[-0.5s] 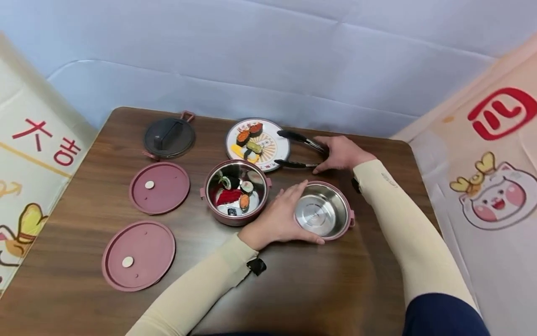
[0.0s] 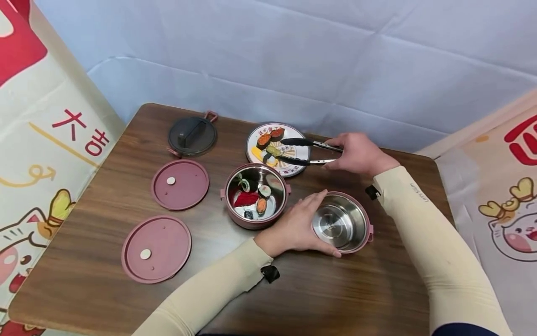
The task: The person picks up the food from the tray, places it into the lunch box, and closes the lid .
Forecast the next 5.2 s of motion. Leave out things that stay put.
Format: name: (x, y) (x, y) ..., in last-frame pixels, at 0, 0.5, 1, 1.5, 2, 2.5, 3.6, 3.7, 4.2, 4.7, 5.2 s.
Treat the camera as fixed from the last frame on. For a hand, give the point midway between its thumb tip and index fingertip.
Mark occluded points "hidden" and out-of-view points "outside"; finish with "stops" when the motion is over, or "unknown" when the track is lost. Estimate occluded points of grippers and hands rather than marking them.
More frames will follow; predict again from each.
black and steel tongs: (322, 153) (318, 156) (318, 158) (322, 155) (341, 153) (354, 159) (395, 181) (397, 186) (387, 206) (374, 206) (366, 207)
yellow-green topped sushi: (274, 151) (274, 151) (277, 152) (282, 147) (298, 142) (309, 146) (346, 170) (348, 176) (339, 204) (326, 206) (324, 208)
right hand: (332, 155) (325, 159) (326, 160) (331, 159) (351, 158) (364, 163) (409, 189) (412, 192) (406, 211) (391, 208) (384, 209)

